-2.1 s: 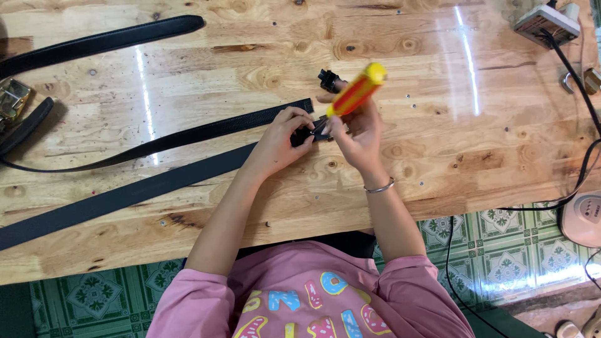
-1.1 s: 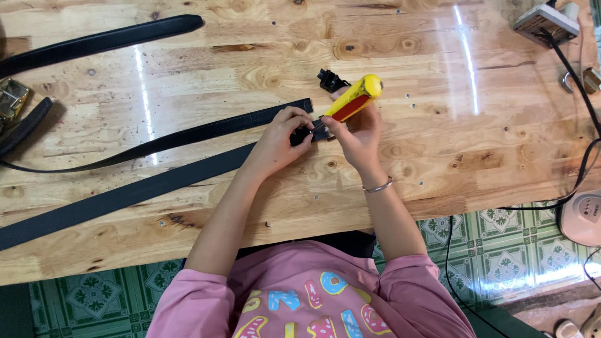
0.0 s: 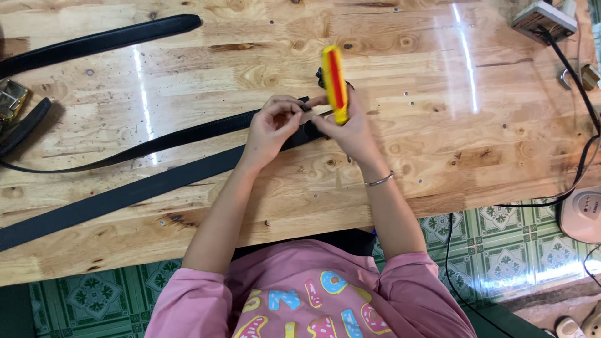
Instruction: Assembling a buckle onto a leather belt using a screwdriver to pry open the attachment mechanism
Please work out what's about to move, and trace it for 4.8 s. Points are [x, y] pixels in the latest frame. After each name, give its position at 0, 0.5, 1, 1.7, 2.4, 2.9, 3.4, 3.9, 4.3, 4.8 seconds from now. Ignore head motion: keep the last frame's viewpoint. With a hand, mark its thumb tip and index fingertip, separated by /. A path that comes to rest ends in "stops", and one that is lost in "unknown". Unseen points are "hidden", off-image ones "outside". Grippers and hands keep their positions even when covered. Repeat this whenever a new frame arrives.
yellow and red screwdriver: [337, 96] [326, 102] [373, 78] [363, 85] [326, 103] [355, 90] [341, 98] [341, 96] [338, 96] [350, 91]
metal buckle with leather tab: [319, 128] [319, 128] [319, 128] [330, 123] [319, 128] [333, 114] [323, 126] [321, 122] [321, 121] [323, 114]
left hand: [300, 114]/[301, 112] [301, 115]/[303, 114] [308, 124]/[305, 117] [308, 135]/[321, 102] [315, 140]/[305, 120] [314, 134]/[305, 122] [308, 123]/[307, 112] [304, 116]/[307, 106] [305, 119]/[307, 108] [299, 115]/[304, 101]
right hand: [310, 118]/[328, 85] [304, 119]/[317, 104] [364, 85]/[375, 78] [333, 105]/[348, 87] [326, 122]/[326, 105] [343, 107]/[348, 94] [331, 120]/[331, 101] [330, 111]/[334, 98] [327, 114]/[330, 96] [332, 106]/[340, 94]

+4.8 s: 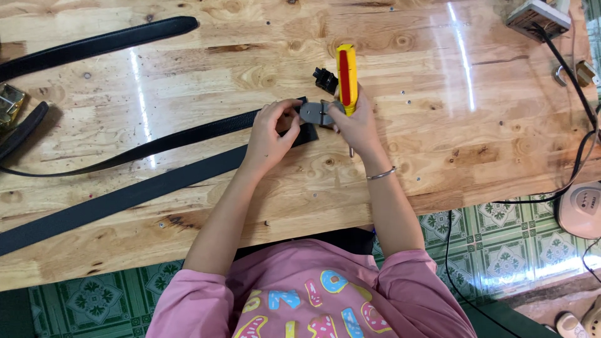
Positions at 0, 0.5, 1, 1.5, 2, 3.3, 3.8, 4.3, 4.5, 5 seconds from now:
yellow and red screwdriver: [347, 91] [355, 88] [351, 90] [363, 86] [354, 89] [340, 100] [352, 103] [345, 94] [340, 96] [338, 97]
left hand: [297, 116]/[302, 102] [294, 109]/[299, 94] [302, 117]/[301, 102] [294, 111]/[290, 93] [287, 112]/[283, 95] [295, 113]/[287, 101] [301, 115]/[294, 106] stops
right hand: [330, 106]/[338, 94] [329, 104]/[339, 92] [329, 106]/[338, 96] [336, 98]/[346, 88] [326, 107]/[337, 95] [323, 111]/[332, 103] [339, 113]/[342, 100] [330, 108]/[334, 102] [325, 111]/[330, 105] [325, 114]/[329, 105]

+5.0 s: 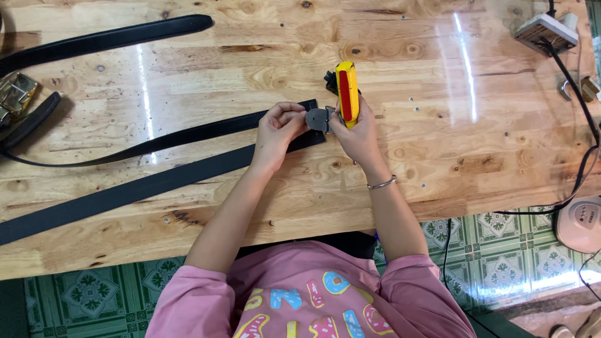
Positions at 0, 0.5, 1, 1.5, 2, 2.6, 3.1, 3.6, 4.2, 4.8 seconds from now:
yellow and red screwdriver: [348, 101] [349, 101] [349, 101] [350, 101] [349, 100] [358, 97] [349, 103] [339, 106] [345, 103] [334, 107]
metal buckle with leather tab: [322, 119] [324, 119] [324, 119] [324, 119] [326, 119] [328, 118] [326, 120] [323, 124] [330, 119] [328, 134]
left hand: [305, 115]/[303, 109] [308, 115]/[303, 108] [308, 117]/[301, 105] [308, 117]/[303, 106] [317, 128]/[315, 112] [312, 125]/[306, 111] [312, 123]/[309, 109] [313, 124]/[310, 109] [317, 146]/[302, 126] [316, 138]/[318, 116]
right hand: [335, 118]/[339, 109] [336, 118]/[340, 108] [337, 117]/[340, 108] [338, 119]/[341, 108] [339, 119]/[342, 108] [335, 105]/[344, 104] [325, 117]/[330, 91] [323, 124]/[328, 105] [327, 114]/[338, 98] [323, 125]/[325, 106]

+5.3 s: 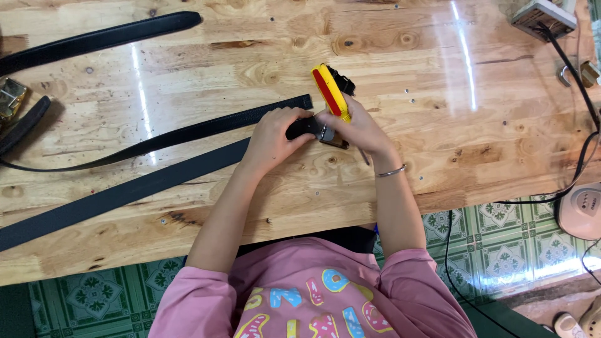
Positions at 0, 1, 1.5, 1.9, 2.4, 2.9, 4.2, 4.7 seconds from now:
yellow and red screwdriver: [336, 100] [326, 103] [337, 99] [339, 98] [384, 76] [371, 78] [326, 107] [324, 110]
tiny metal screw: hidden hidden hidden hidden [355, 95] [352, 94] [310, 127] [310, 128]
left hand: [313, 137]/[311, 116] [312, 125]/[316, 112] [306, 124]/[313, 113] [309, 124]/[314, 112] [308, 127]/[317, 123] [307, 127]/[318, 116] [308, 131]/[308, 98] [307, 131]/[306, 96]
right hand: [323, 117]/[326, 107] [313, 129]/[318, 99] [318, 132]/[328, 109] [312, 126]/[327, 100] [360, 89]/[371, 78] [353, 97]/[366, 84] [311, 128]/[316, 109] [310, 132]/[316, 114]

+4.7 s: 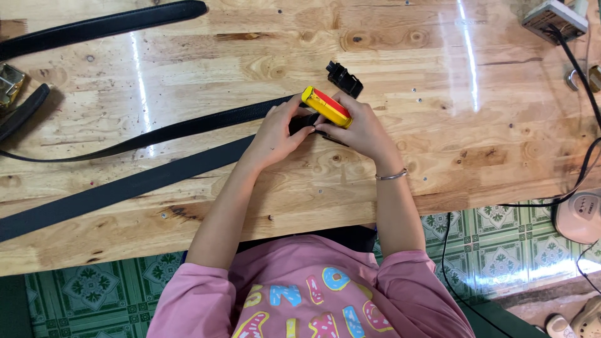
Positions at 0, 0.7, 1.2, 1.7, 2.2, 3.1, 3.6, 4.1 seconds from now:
yellow and red screwdriver: [331, 109] [336, 101] [336, 111] [313, 159] [371, 109] [359, 217] [374, 202] [396, 83]
tiny metal screw: [316, 127] hidden hidden hidden hidden [307, 168] [315, 154] [320, 122]
left hand: [312, 129]/[312, 94] [311, 121]/[318, 98] [310, 122]/[316, 103] [311, 121]/[319, 101] [309, 120]/[317, 103] [309, 124]/[316, 108] [309, 123]/[316, 109] [308, 122]/[320, 114]
right hand: [315, 131]/[321, 113] [319, 121]/[326, 101] [317, 142]/[324, 113] [322, 193]/[310, 169] [347, 120]/[347, 117] [343, 210]/[349, 202] [363, 202]/[367, 190] [399, 68]/[384, 81]

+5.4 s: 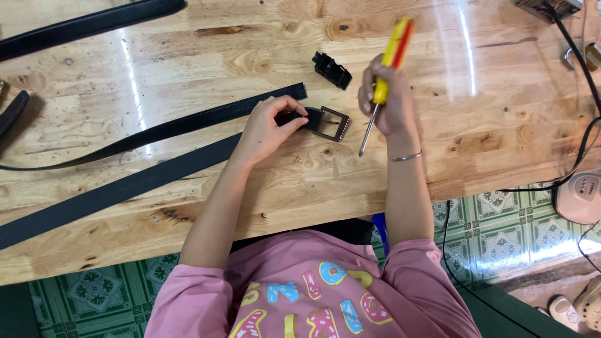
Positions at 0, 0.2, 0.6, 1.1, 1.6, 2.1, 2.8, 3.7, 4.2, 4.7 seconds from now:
yellow and red screwdriver: [387, 77] [350, 78] [325, 97] [329, 92] [317, 107] [315, 113] [314, 113] [310, 118] [308, 112] [361, 75]
metal buckle with leather tab: [329, 124] [329, 122] [325, 127] [326, 123] [317, 128] [316, 130] [315, 130] [313, 130] [319, 128] [325, 126]
left hand: [307, 118]/[305, 116] [306, 121]/[306, 114] [302, 113]/[307, 107] [304, 116]/[306, 110] [300, 114]/[301, 105] [297, 117]/[298, 107] [294, 118]/[295, 108] [295, 120]/[296, 107] [296, 118]/[294, 107] [302, 117]/[299, 110]
right hand: [373, 68]/[375, 72] [326, 99]/[333, 84] [309, 116]/[312, 100] [314, 113]/[318, 92] [308, 124]/[312, 104] [315, 128]/[313, 111] [315, 126]/[311, 106] [316, 131]/[311, 114] [311, 129]/[310, 110] [339, 86]/[342, 85]

